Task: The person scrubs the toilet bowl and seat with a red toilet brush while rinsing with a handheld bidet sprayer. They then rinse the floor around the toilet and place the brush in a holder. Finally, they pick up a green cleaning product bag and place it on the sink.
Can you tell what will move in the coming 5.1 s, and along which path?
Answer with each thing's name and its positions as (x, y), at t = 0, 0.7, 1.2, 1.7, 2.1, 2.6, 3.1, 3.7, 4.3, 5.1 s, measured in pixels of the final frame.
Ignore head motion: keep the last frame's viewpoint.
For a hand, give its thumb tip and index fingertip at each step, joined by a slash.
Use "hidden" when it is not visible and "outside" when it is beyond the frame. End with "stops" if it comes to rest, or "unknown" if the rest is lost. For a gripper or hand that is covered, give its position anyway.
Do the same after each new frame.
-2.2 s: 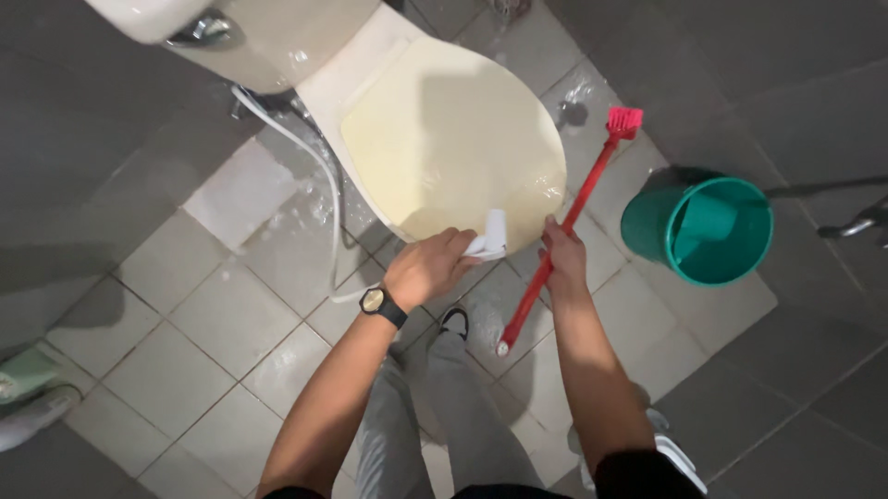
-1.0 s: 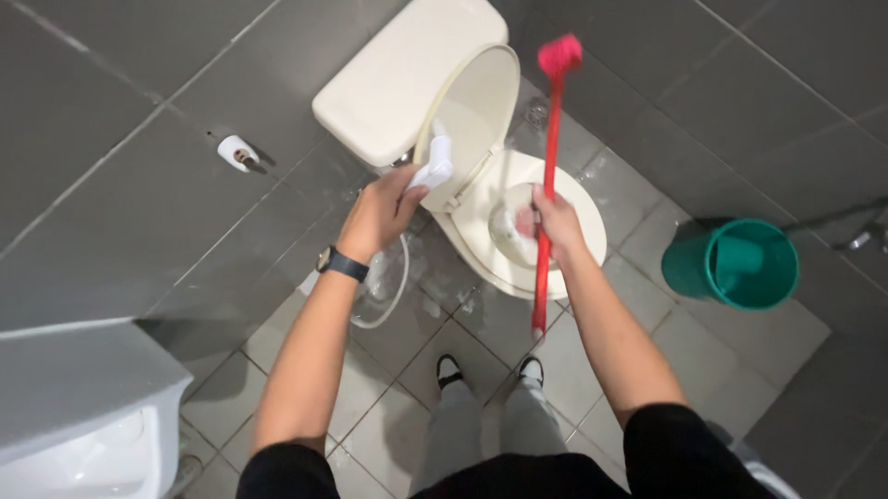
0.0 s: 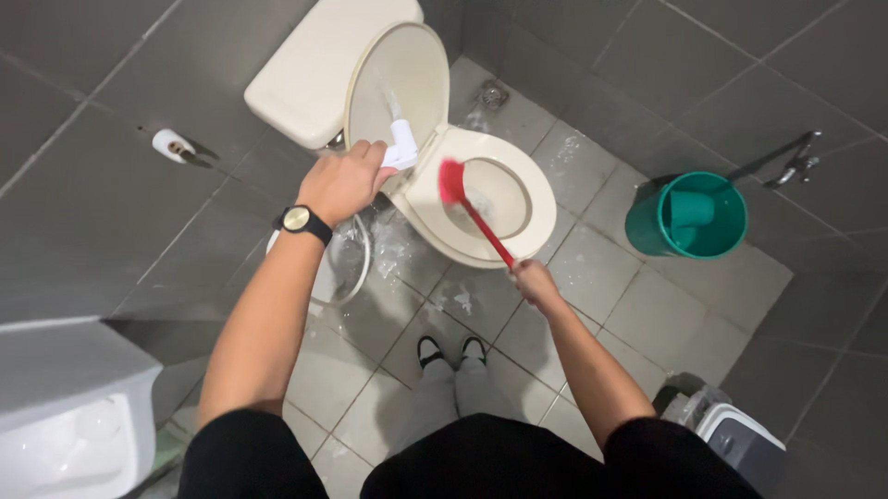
red toilet brush: (505, 255) (432, 199) (439, 209) (440, 258) (454, 269) (465, 305) (510, 318) (555, 324) (573, 279) (545, 292)
white handheld bidet sprayer: (398, 150) (373, 200) (367, 188) (370, 213) (381, 249) (424, 271) (428, 285) (499, 316) (547, 239) (463, 233)
left hand: (390, 165)/(377, 146) (359, 215)/(355, 193) (360, 210)/(357, 192) (362, 227)/(363, 208) (370, 262)/(368, 248) (417, 289)/(412, 277) (419, 298)/(418, 283) (486, 330)/(485, 314) (538, 252)/(534, 237) (453, 250)/(452, 232)
right hand: (515, 260)/(512, 271) (423, 201)/(420, 212) (428, 235)/(436, 239) (434, 268)/(436, 272) (450, 289)/(452, 292) (469, 340)/(472, 342) (500, 344)/(504, 353) (555, 353)/(570, 362) (567, 299)/(576, 305) (548, 303)/(539, 310)

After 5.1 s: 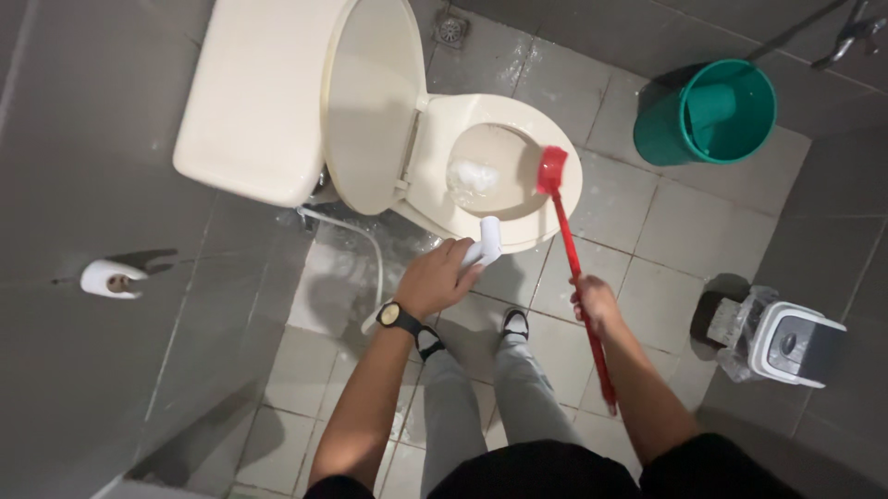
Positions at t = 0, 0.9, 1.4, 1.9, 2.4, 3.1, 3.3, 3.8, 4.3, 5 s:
red toilet brush: (574, 263) (547, 276) (547, 224) (528, 226) (534, 241) (496, 237) (494, 234) (497, 230) (502, 228) (523, 217)
white handheld bidet sprayer: (484, 245) (541, 273) (535, 249) (496, 233) (479, 244) (86, 257) (67, 248) (134, 234) (161, 283) (161, 283)
left hand: (478, 269)/(470, 245) (529, 286)/(518, 269) (526, 265)/(521, 247) (490, 256)/(485, 241) (478, 276)/(463, 242) (147, 263)/(101, 241) (139, 258)/(105, 243) (187, 236)/(150, 220) (330, 270)/(302, 263) (495, 272)/(485, 282)
right hand: (581, 276)/(570, 284) (550, 286)/(541, 290) (543, 246)/(549, 250) (529, 249)/(536, 255) (523, 261)/(513, 266) (494, 247)/(486, 258) (494, 242)/(488, 254) (496, 235)/(488, 246) (500, 235)/(494, 246) (505, 232)/(503, 237)

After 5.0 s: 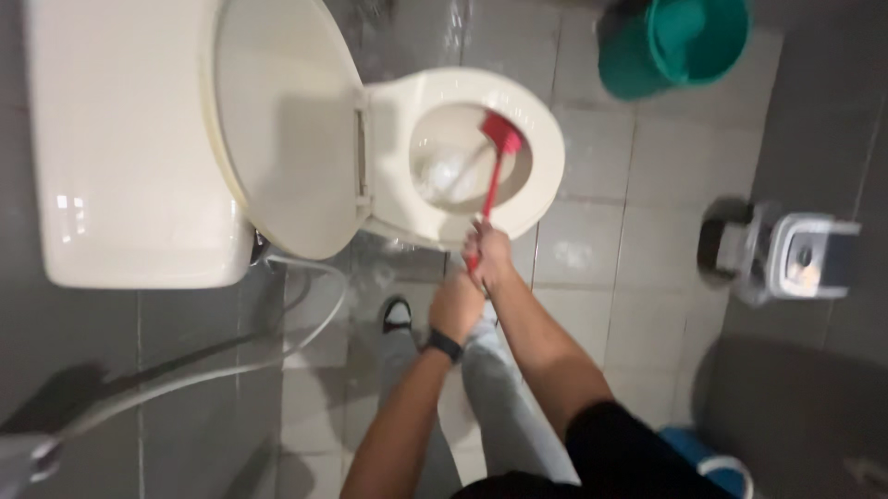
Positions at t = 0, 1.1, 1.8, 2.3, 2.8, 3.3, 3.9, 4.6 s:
red toilet brush: (490, 198) (473, 195) (478, 212) (516, 204) (501, 164) (495, 113) (493, 104) (483, 84)
left hand: (475, 275)/(468, 287) (436, 263)/(429, 276) (429, 281)/(423, 282) (502, 280)/(498, 289) (537, 240)/(537, 253) (534, 207)/(542, 210) (572, 146)/(580, 137) (571, 109)/(575, 103)
right hand: (474, 218)/(473, 223) (472, 214)/(460, 224) (471, 232)/(455, 241) (510, 235)/(506, 242) (508, 189)/(503, 189) (507, 145)/(505, 144) (517, 114)/(519, 118) (500, 88)/(504, 92)

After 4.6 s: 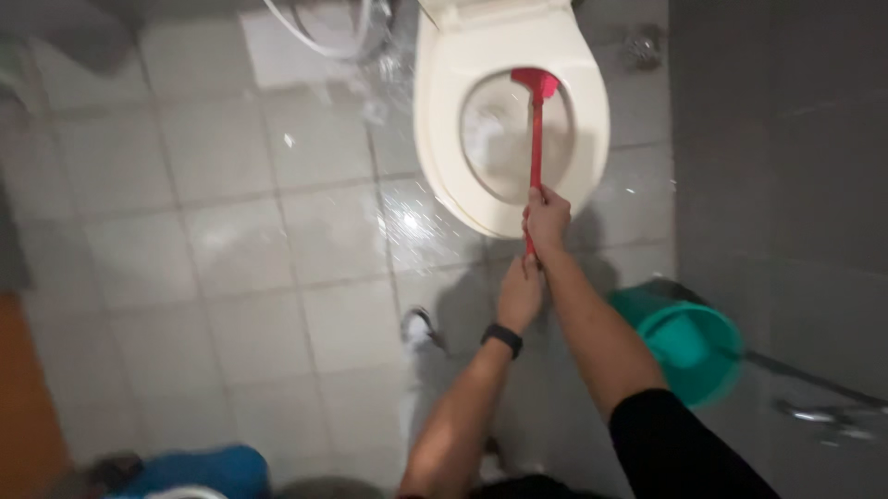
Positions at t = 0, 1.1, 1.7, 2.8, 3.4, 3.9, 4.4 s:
red toilet brush: (536, 164) (403, 244) (432, 247) (452, 200) (441, 208) (441, 196) (436, 185)
left hand: (526, 255)/(529, 264) (455, 285)/(475, 287) (470, 268)/(494, 257) (481, 240)/(503, 241) (469, 246)/(492, 257) (472, 253)/(494, 252) (468, 251)/(484, 249)
right hand: (532, 188)/(527, 196) (422, 268)/(427, 270) (460, 268)/(465, 271) (471, 229)/(474, 232) (467, 239)/(468, 243) (461, 243)/(462, 246) (454, 238)/(457, 239)

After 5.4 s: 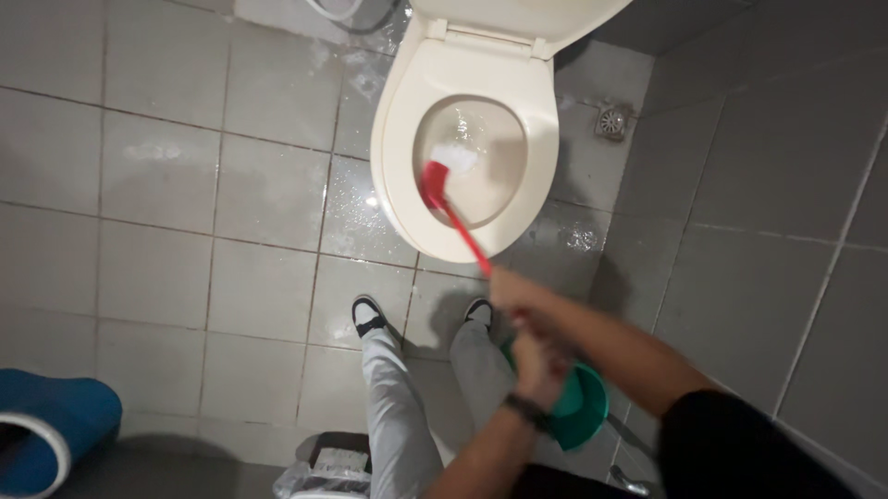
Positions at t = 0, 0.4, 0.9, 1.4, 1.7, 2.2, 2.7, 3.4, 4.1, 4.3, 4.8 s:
red toilet brush: (477, 252) (514, 263) (595, 209) (612, 203) (616, 221) (595, 234) (552, 257) (530, 217) (523, 262) (521, 213) (527, 223)
left hand: (513, 305)/(542, 314) (561, 325)/(583, 330) (466, 303)/(482, 302) (455, 287)/(470, 285) (455, 293)/(470, 293) (462, 301)/(474, 301) (495, 294)/(502, 300) (411, 261)/(410, 269) (450, 269)/(448, 273) (449, 274)/(447, 280) (390, 219)/(391, 229)
right hand: (489, 289)/(492, 284) (522, 298)/(528, 284) (602, 216)/(608, 220) (622, 209)/(625, 211) (620, 228)/(626, 228) (619, 260)/(616, 241) (577, 288)/(578, 293) (525, 230)/(513, 230) (513, 261)/(505, 266) (508, 242)/(503, 254) (504, 218)/(499, 220)

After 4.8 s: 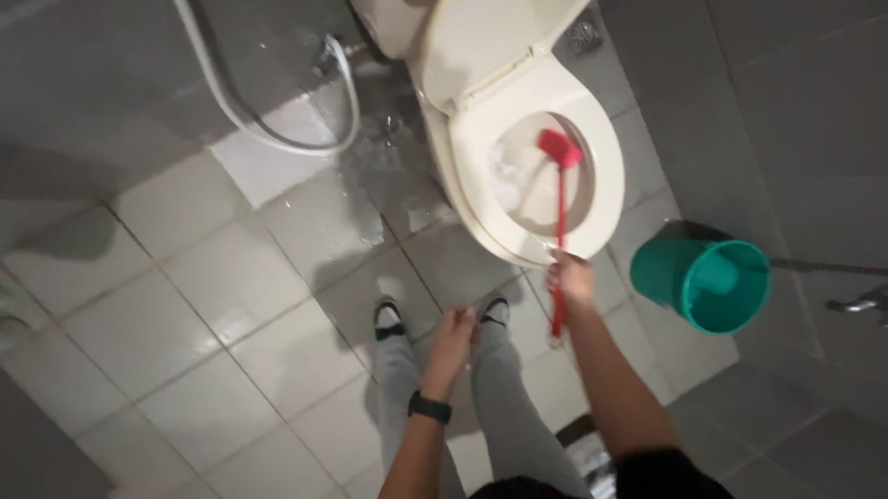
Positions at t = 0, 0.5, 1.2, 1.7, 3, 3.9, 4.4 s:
red toilet brush: (561, 226) (537, 231) (532, 237) (527, 229) (523, 166) (526, 226) (507, 202)
left hand: (468, 307)/(471, 310) (445, 292)/(448, 295) (456, 295)/(453, 289) (560, 274)/(567, 245) (523, 174)/(516, 151) (498, 266)/(494, 253) (458, 264)/(458, 252)
right hand: (541, 235)/(538, 239) (538, 242)/(527, 247) (531, 234)/(519, 244) (555, 235)/(550, 232) (505, 174)/(505, 159) (485, 253)/(492, 248) (461, 261)/(452, 250)

